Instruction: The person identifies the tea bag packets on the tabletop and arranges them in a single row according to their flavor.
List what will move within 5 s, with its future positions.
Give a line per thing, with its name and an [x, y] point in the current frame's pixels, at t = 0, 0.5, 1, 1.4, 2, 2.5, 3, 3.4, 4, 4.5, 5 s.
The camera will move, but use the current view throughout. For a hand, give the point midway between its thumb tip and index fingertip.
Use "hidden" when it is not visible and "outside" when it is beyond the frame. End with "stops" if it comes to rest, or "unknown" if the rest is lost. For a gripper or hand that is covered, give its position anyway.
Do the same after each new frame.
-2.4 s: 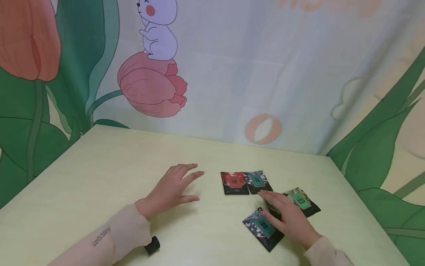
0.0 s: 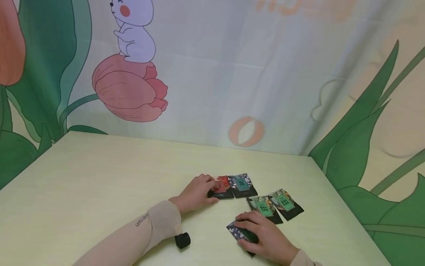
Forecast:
red tea bag packet: [220, 187] [219, 189] [216, 191] [213, 193] [207, 198] [201, 203] [193, 210] [185, 215] [176, 219] [172, 222] [170, 223]
left hand: [218, 190] [217, 190] [214, 192] [211, 193] [205, 198] [199, 203] [192, 210] [184, 216] [173, 222] [166, 226] [163, 227]

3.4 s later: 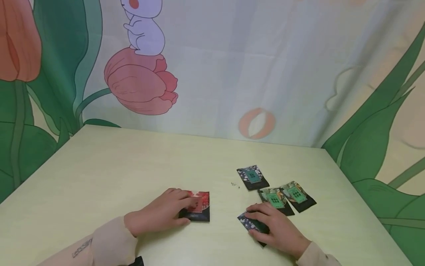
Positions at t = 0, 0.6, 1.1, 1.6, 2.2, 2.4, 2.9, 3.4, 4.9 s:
red tea bag packet: [197, 206] [189, 210] [184, 213] stops
blue floral tea bag packet: [256, 227] [257, 227] [257, 227] [256, 226] [255, 225] [253, 224] [251, 223] [247, 220] [229, 213]
left hand: [195, 207] [185, 212] [178, 216] stops
right hand: [243, 217] [243, 217] [242, 217] [242, 217] [240, 213] [240, 214] [237, 214] [234, 210] [218, 203]

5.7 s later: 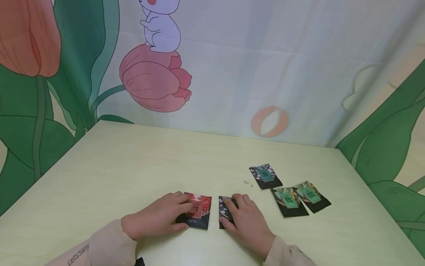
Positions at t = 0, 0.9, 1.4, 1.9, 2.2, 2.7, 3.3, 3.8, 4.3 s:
blue floral tea bag packet: [266, 176] [266, 176] [266, 176] [266, 175] [267, 175] [264, 175] [259, 177] [256, 182] [256, 188]
right hand: [221, 202] [215, 201] [237, 181] [259, 178] [259, 178] [256, 177] [253, 179] [250, 184] [250, 191]

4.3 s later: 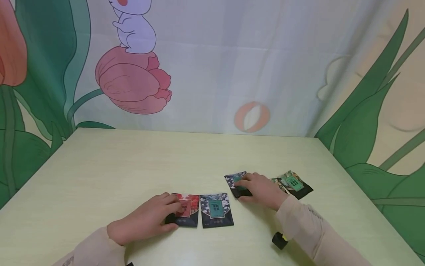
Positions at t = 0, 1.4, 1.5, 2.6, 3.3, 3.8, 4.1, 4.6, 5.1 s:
blue floral tea bag packet: [240, 184] [244, 201] [245, 202] [245, 207] stops
right hand: [235, 187] [237, 203] [238, 204] [237, 208] [237, 206] [247, 193] [259, 187] [266, 189] [265, 191]

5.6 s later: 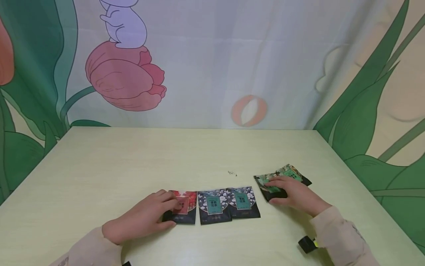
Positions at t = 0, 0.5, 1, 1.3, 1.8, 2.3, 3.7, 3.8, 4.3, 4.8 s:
green tea bag packet: [272, 187] [271, 189] [270, 190] [270, 191] [269, 195] [269, 198] stops
right hand: [263, 188] [262, 190] [261, 192] [261, 193] [261, 197] [260, 200] [266, 181] [269, 179] [280, 175] [281, 175]

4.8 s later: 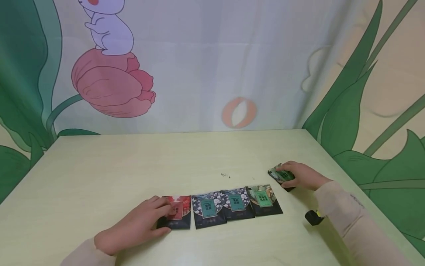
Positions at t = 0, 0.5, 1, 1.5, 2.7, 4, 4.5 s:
green tea bag packet: [285, 177] [285, 178] [285, 180] [286, 182] [288, 191] [288, 196] [288, 197]
right hand: [273, 174] [273, 175] [272, 176] [273, 178] [275, 183] [275, 190] [275, 189]

